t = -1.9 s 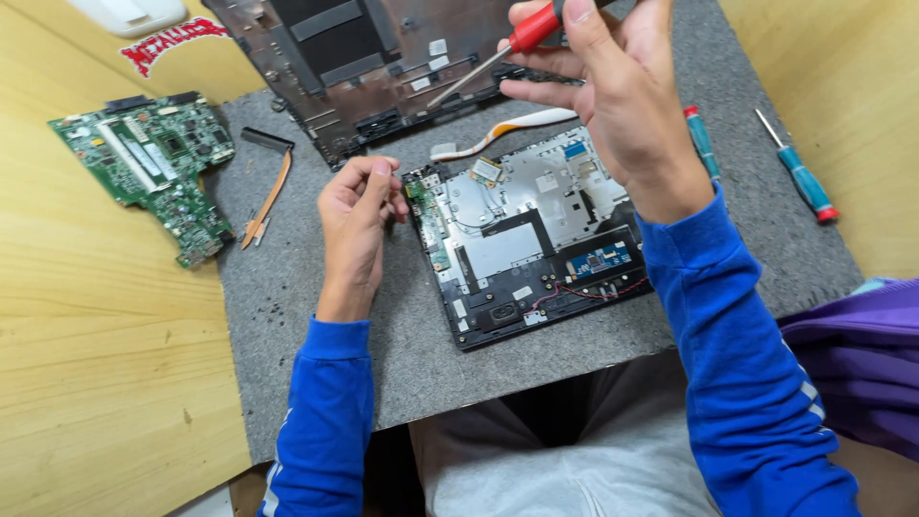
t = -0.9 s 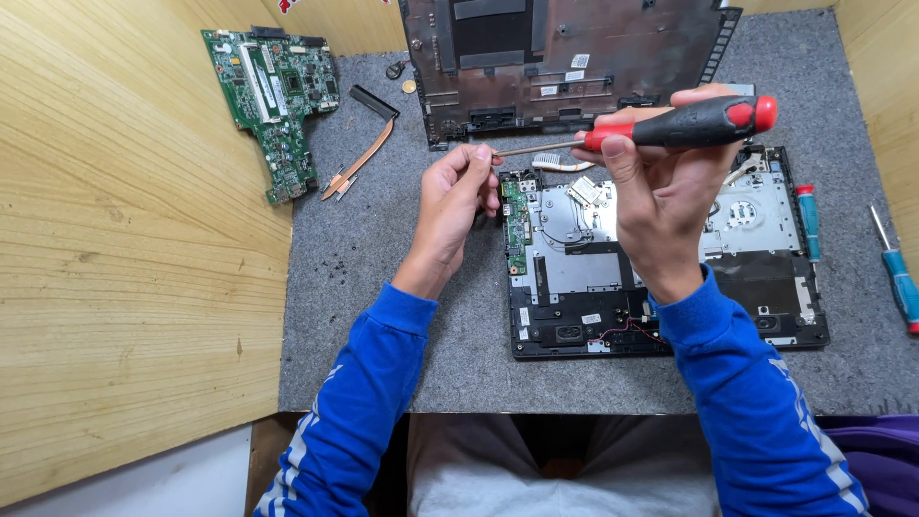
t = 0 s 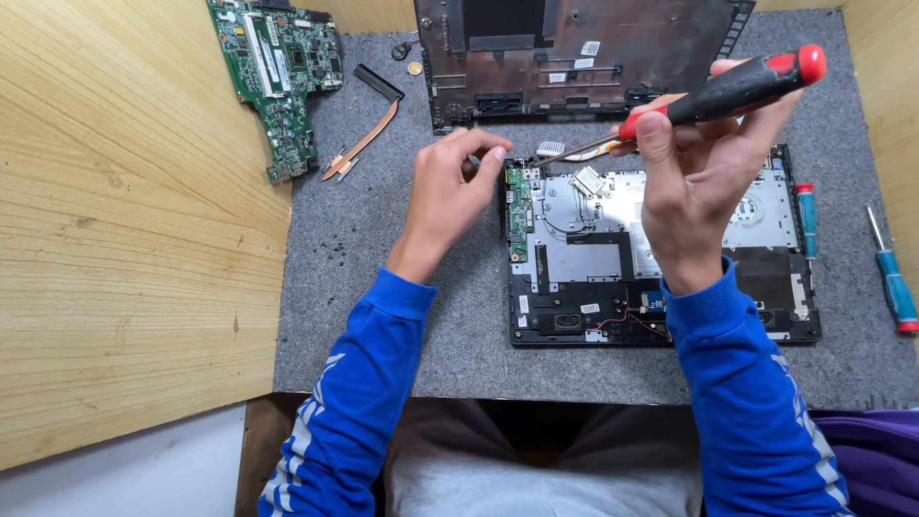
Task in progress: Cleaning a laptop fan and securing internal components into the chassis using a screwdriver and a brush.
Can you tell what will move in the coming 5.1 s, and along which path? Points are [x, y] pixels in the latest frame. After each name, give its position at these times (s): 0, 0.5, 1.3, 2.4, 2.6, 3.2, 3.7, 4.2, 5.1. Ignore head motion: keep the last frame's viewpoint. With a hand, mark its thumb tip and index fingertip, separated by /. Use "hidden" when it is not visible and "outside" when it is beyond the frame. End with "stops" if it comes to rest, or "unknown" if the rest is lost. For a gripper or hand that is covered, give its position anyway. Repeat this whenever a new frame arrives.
red and black screwdriver: [675, 112] [641, 117] [637, 119] [595, 139] [569, 129] [571, 101] [546, 107] [545, 110] [554, 116]
left hand: [498, 150]/[511, 150] [523, 187]/[519, 172] [522, 190]/[520, 173] [522, 191]/[519, 175] [521, 189]/[519, 174] [533, 182]/[533, 188] [538, 185]/[546, 174] [540, 181]/[537, 179] [542, 181]/[550, 172]
right hand: [647, 107]/[731, 65] [610, 113]/[673, 85] [608, 116]/[670, 82] [560, 154]/[613, 99] [539, 142]/[585, 110] [538, 117]/[567, 104] [537, 135]/[535, 78] [530, 142]/[532, 96] [537, 138]/[540, 99]

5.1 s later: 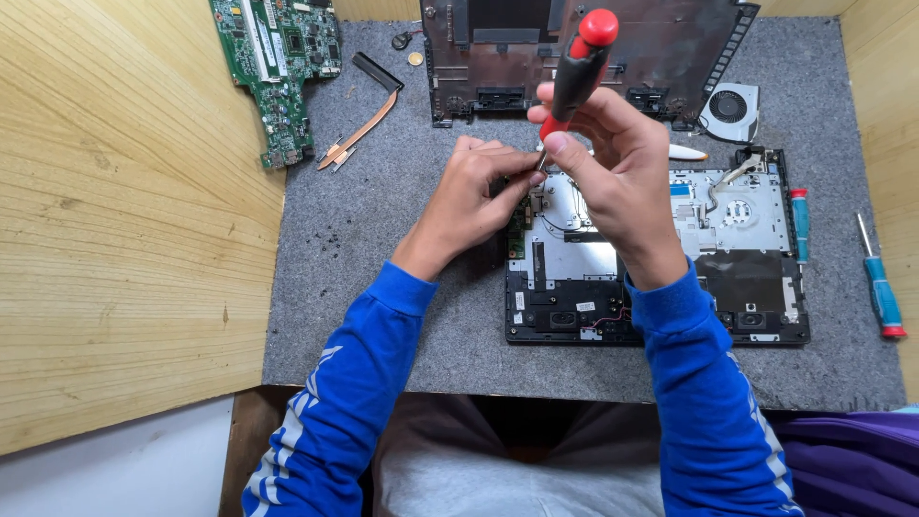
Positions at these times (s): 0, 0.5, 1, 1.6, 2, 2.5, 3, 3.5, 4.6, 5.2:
red and black screwdriver: [561, 112] [572, 121] [608, 127] [632, 134] [659, 122] [670, 114] [665, 119] [637, 147] [663, 135] [679, 119]
left hand: [544, 179]/[553, 169] [545, 182]/[532, 178] [448, 132]/[448, 131] [449, 163]/[446, 168] [459, 152]/[449, 155] [488, 129]/[495, 113] [492, 132]/[490, 120] [497, 133]/[490, 130] [501, 134]/[489, 133] [505, 138]/[516, 130]
right hand: [543, 134]/[547, 94] [529, 145]/[535, 109] [551, 125]/[580, 121] [571, 119]/[595, 105] [593, 113]/[621, 110] [602, 105]/[634, 98] [593, 111]/[626, 103] [563, 138]/[590, 131] [584, 125]/[616, 121] [604, 107]/[641, 97]

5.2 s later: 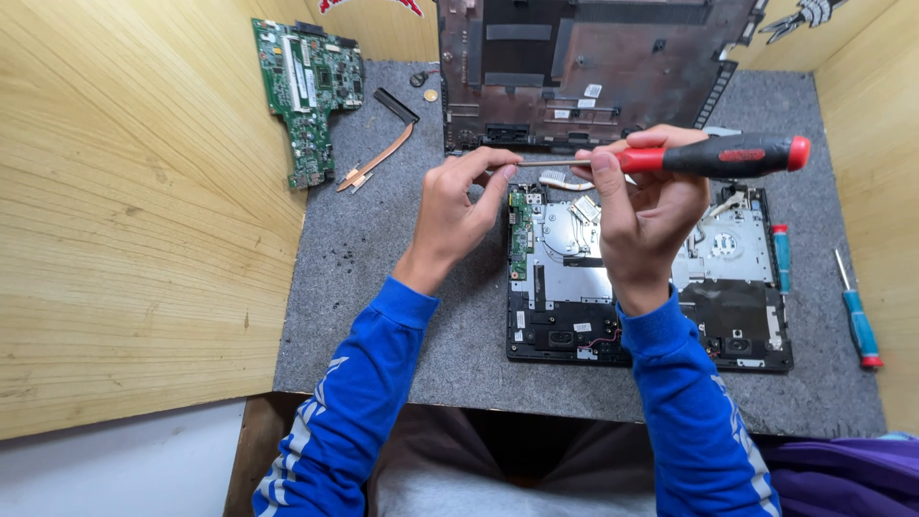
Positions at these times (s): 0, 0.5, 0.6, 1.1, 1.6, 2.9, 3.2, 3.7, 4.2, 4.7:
red and black screwdriver: [663, 159] [674, 150] [682, 146] [610, 153] [588, 157] [581, 149] [578, 143] [611, 157] [581, 173] [573, 160]
left hand: [511, 169]/[520, 162] [511, 171]/[525, 157] [506, 171]/[520, 158] [521, 213]/[531, 188] [534, 214]/[542, 198] [542, 211]/[538, 206] [547, 210]/[544, 198] [548, 210]/[562, 201] [552, 218]/[539, 208] [541, 207]/[539, 208]
right hand: [599, 146]/[630, 139] [608, 140]/[632, 132] [617, 137]/[641, 129] [561, 169]/[578, 148] [544, 176]/[567, 156] [543, 175]/[566, 141] [561, 162]/[555, 132] [566, 180]/[563, 149] [525, 188]/[555, 174] [528, 177]/[555, 142]

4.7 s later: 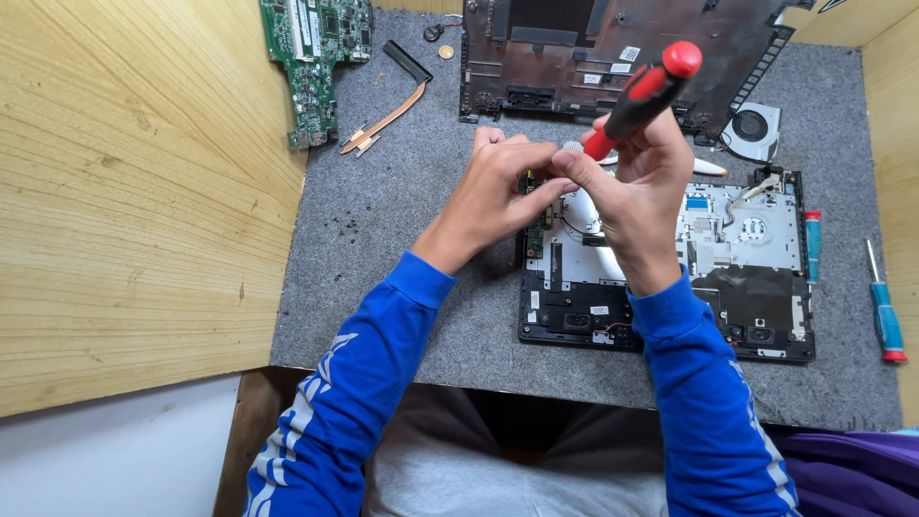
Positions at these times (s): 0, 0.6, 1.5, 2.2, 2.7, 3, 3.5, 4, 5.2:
red and black screwdriver: [615, 129] [600, 114] [614, 129] [682, 104] [699, 119] [703, 115] [684, 125] [720, 115] [601, 146]
left hand: [571, 182]/[568, 182] [567, 175]/[570, 177] [555, 164]/[557, 165] [492, 150]/[486, 158] [525, 127]/[526, 150] [527, 129]/[527, 153] [522, 128]/[530, 149] [549, 196]/[545, 167] [545, 184]/[546, 151]
right hand: [562, 147]/[594, 108] [581, 140]/[596, 84] [565, 150]/[591, 120] [632, 106]/[668, 94] [646, 115]/[687, 102] [648, 114]/[688, 101] [632, 131]/[666, 110] [676, 113]/[705, 93] [560, 162]/[587, 126]

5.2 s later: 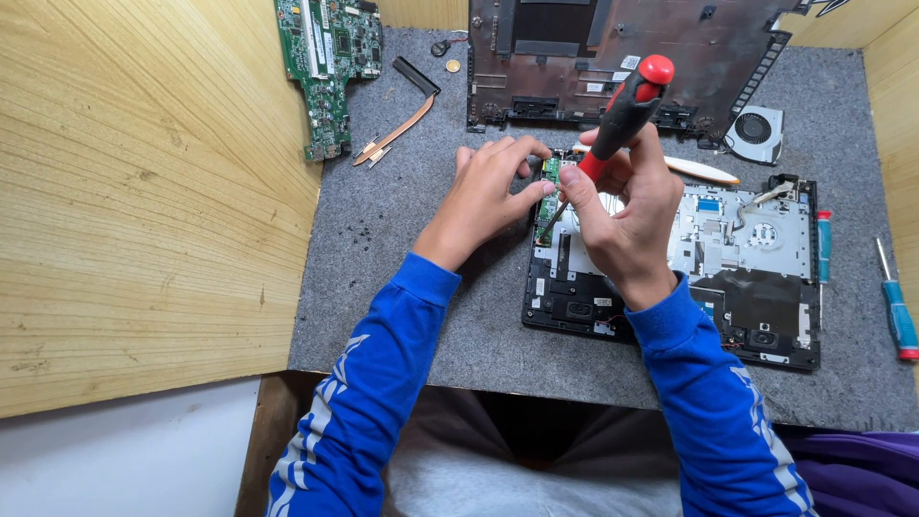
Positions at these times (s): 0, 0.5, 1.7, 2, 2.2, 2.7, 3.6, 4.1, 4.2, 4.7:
red and black screwdriver: [602, 151] [584, 169] [593, 166] [596, 172] [591, 171] [590, 174] [601, 169] [598, 171] [601, 160] [601, 174]
left hand: [550, 189]/[551, 158] [547, 175]/[554, 183] [570, 227]/[576, 218] [566, 231]/[569, 226] [569, 234]/[573, 222] [568, 232]/[572, 218] [576, 233]/[583, 222] [578, 221]/[582, 223] [574, 218]/[576, 224] [576, 223]/[585, 221]
right hand: [563, 168]/[588, 133] [536, 184]/[582, 153] [558, 189]/[560, 156] [550, 196]/[554, 150] [566, 200]/[558, 166] [550, 203]/[569, 167] [555, 207]/[573, 164] [558, 196]/[589, 159] [572, 182]/[566, 146] [556, 183]/[582, 174]

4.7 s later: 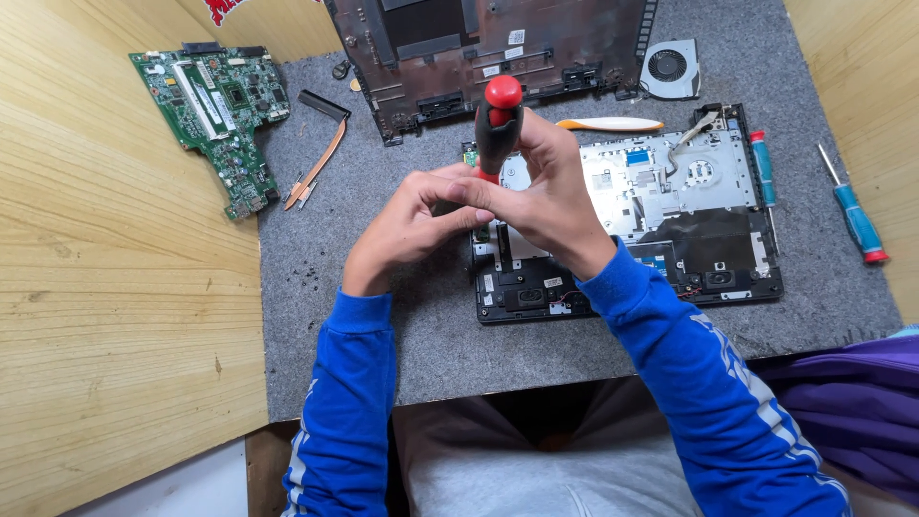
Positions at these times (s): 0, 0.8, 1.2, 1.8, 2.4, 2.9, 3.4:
red and black screwdriver: [490, 167] [443, 100] [428, 115] [428, 126] stops
white and orange toothbrush: [583, 124] [570, 125] [565, 137] [575, 214] [634, 239] [785, 88] [794, 112]
open laptop chassis: [620, 218] [620, 218] [620, 218] [620, 218] [620, 218] [620, 218] [595, 222]
left hand: [495, 215]/[505, 210] [442, 147]/[455, 165] [414, 152]/[407, 171] [419, 163]/[411, 183] [496, 182]/[497, 144] [536, 208]/[518, 197] [492, 179]/[465, 197]
right hand: [450, 187]/[474, 170] [583, 129]/[586, 122] [577, 136]/[584, 134] [591, 234]/[592, 237] [643, 259]/[647, 252] [797, 123]/[795, 98] [665, 71]/[701, 42]

